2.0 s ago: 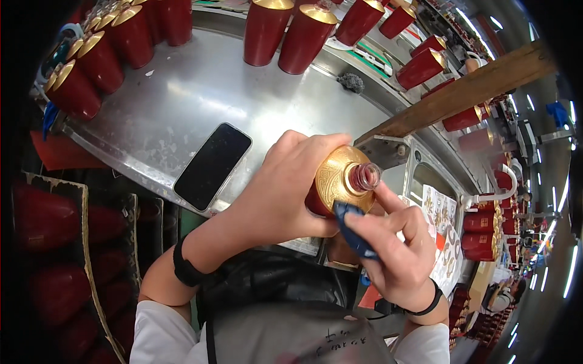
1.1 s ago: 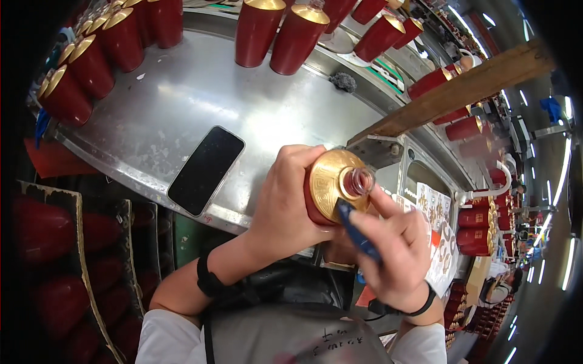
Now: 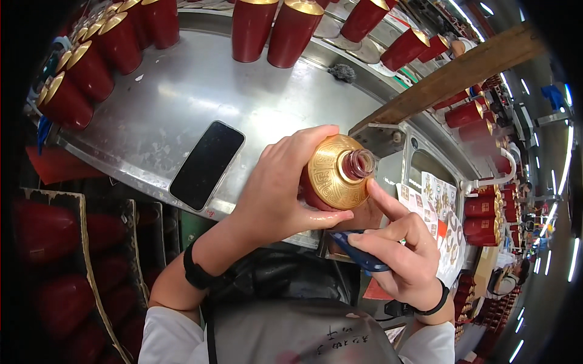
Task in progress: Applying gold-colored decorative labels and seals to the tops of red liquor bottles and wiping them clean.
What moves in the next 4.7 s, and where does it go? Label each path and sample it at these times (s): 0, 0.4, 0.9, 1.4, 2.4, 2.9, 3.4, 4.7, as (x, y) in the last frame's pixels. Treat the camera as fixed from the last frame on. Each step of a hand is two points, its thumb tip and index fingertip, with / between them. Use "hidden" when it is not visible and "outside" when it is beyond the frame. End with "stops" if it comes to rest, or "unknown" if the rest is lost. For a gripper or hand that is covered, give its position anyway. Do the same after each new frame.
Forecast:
red bottle with gold top: (333, 175) (334, 175) (334, 177) (338, 175) (336, 182) (337, 182) (336, 180) (298, 142)
blue scraper: (359, 252) (364, 236) (369, 237) (384, 230) (353, 225) (349, 233) (367, 224) (418, 253)
left hand: (344, 215)/(338, 132) (335, 214)/(334, 134) (340, 213)/(331, 135) (349, 208)/(320, 127) (339, 224)/(339, 133) (345, 215)/(329, 140) (348, 213)/(324, 137) (321, 173)/(300, 96)
right hand: (363, 253)/(350, 237) (362, 240)/(353, 226) (362, 242)/(357, 222) (374, 232)/(369, 203) (358, 231)/(351, 208) (356, 241)/(348, 217) (362, 226)/(359, 198) (402, 256)/(411, 243)

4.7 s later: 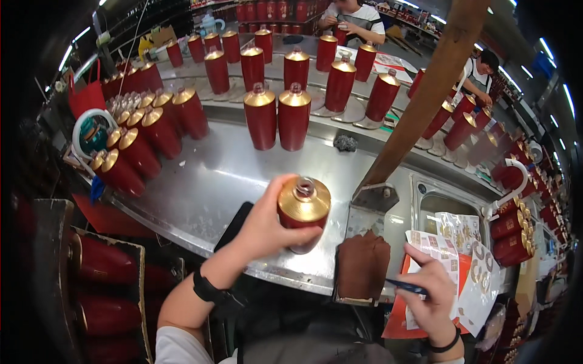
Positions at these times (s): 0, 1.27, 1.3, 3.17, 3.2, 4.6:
red bottle with gold top: (303, 213) (329, 135) stops
red bottle with gold top: hidden hidden hidden (465, 146) (470, 153) (239, 218)
blue scraper: (409, 288) (449, 265) (450, 268) (490, 165) (498, 169) (480, 302)
left hand: (318, 234)/(298, 179) (123, 145)/(109, 147) (119, 149)/(106, 151) (280, 214)/(289, 196) (291, 215)/(301, 197) (244, 234)/(236, 205)
right hand: (396, 292)/(399, 280) (453, 262)/(459, 254) (454, 260)/(459, 251) (483, 127)/(480, 126) (493, 131)/(482, 131) (482, 284)/(484, 294)

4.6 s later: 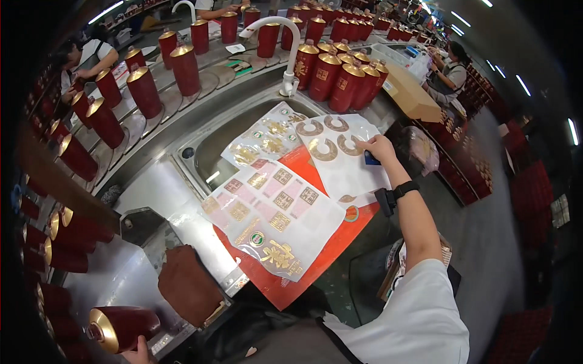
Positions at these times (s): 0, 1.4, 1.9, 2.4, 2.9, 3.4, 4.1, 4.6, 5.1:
red bottle with gold top: (126, 328) (123, 311) (115, 309) (113, 309) (121, 311) (117, 312) stops
blue scraper: (372, 157) (416, 138) (317, 133) (250, 244) (168, 328) (147, 360) (154, 335) (151, 330) (151, 329)
gold ring-shaped decal: (350, 146) hidden (265, 119) (196, 226) (134, 302) (110, 325) (116, 312) (118, 307) (117, 307)
left hand: (136, 334)/(116, 321) (154, 322)/(103, 297) (78, 296)/(90, 280) (117, 306)/(92, 284) (149, 316)/(95, 299) (117, 350)/(122, 336) (110, 332)/(111, 330) (122, 330)/(111, 323) (122, 326)/(107, 323)
right hand: (354, 144)/(369, 147) (413, 125)/(413, 128) (272, 114)/(265, 106) (208, 233)/(192, 214) (147, 319)/(122, 284) (131, 348)/(104, 309) (125, 324)/(106, 292) (131, 316)/(104, 286) (127, 314)/(104, 284)

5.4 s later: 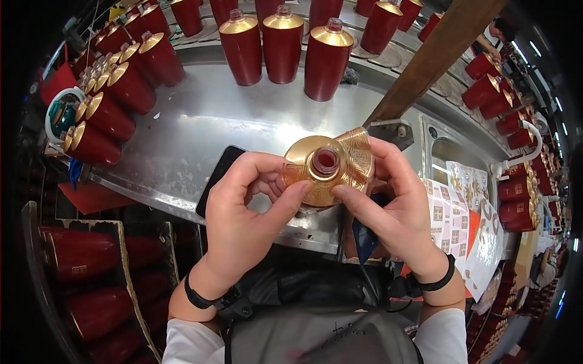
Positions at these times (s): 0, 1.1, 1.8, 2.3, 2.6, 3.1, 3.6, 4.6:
blue scraper: (365, 238) (364, 237) (363, 237) (361, 239) (369, 232) (371, 229) (377, 222) (383, 213)
gold ring-shaped decal: (343, 176) (341, 175) (339, 176) (338, 176) (341, 173) (341, 168) (343, 166) (337, 165)
left hand: (305, 188)/(289, 167) (305, 186)/(289, 165) (303, 187)/(290, 165) (304, 184)/(289, 164) (297, 182)/(286, 162) (299, 173)/(296, 157) (308, 161)/(314, 136) (333, 194)/(300, 138)
right hand: (338, 192)/(352, 143) (338, 191)/(355, 141) (336, 190)/(353, 140) (334, 192)/(355, 142) (338, 190)/(355, 137) (345, 180)/(350, 137) (349, 177)/(355, 137) (349, 169)/(346, 137)

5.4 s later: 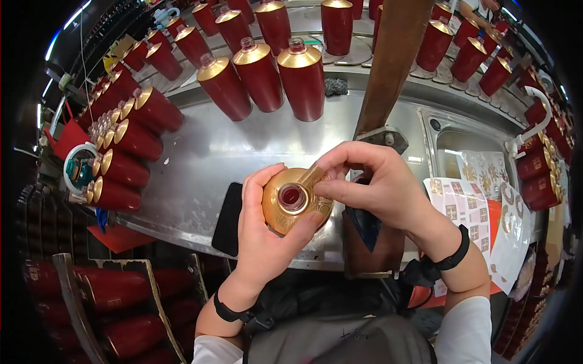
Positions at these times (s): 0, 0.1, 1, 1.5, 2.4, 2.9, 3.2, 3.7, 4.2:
red bottle with gold top: (297, 201) (296, 201) (295, 195) (293, 195) (293, 195) (294, 189) (294, 190) (296, 187) (295, 183)
blue scraper: (365, 227) (366, 225) (367, 220) (368, 221) (364, 216) stops
gold ring-shaped decal: (308, 198) (307, 195) (307, 187) (307, 188) (305, 189) stops
left hand: (315, 215)/(280, 170) (314, 216)/(279, 170) (307, 213)/(286, 160) (308, 220)/(280, 157) (306, 226)/(286, 155) (305, 208)/(284, 154) (304, 210)/(285, 154) (313, 214)/(284, 148) (305, 199)/(283, 149)

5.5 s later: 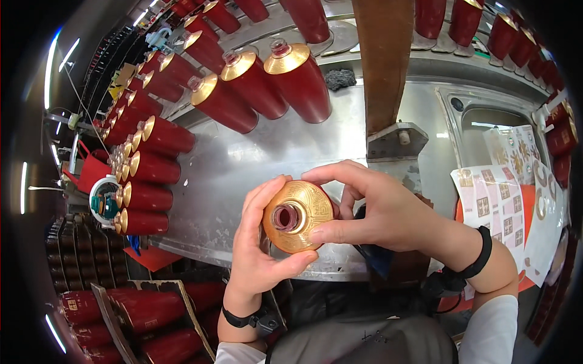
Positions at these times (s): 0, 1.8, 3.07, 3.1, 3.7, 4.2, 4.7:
red bottle with gold top: (299, 216) (304, 215) (314, 205) (316, 206) (315, 209) (319, 205) (304, 218)
blue scraper: (374, 255) (334, 248) (334, 252) (334, 254) (342, 262) (337, 271) (381, 258)
gold ring-shaped decal: (307, 217) (309, 215) (314, 205) (316, 206) (314, 210) (318, 205) (306, 218)
left hand: (315, 254)/(280, 180) (332, 242)/(282, 175) (346, 232)/(287, 174) (347, 232)/(288, 174) (346, 225)/(277, 182) (354, 221)/(276, 185) (345, 241)/(253, 188)
right hand: (319, 239)/(310, 183) (368, 259)/(335, 254) (365, 273)/(335, 262) (364, 272)/(333, 262) (369, 272)/(325, 272) (367, 270)/(330, 269) (379, 253)/(357, 239)

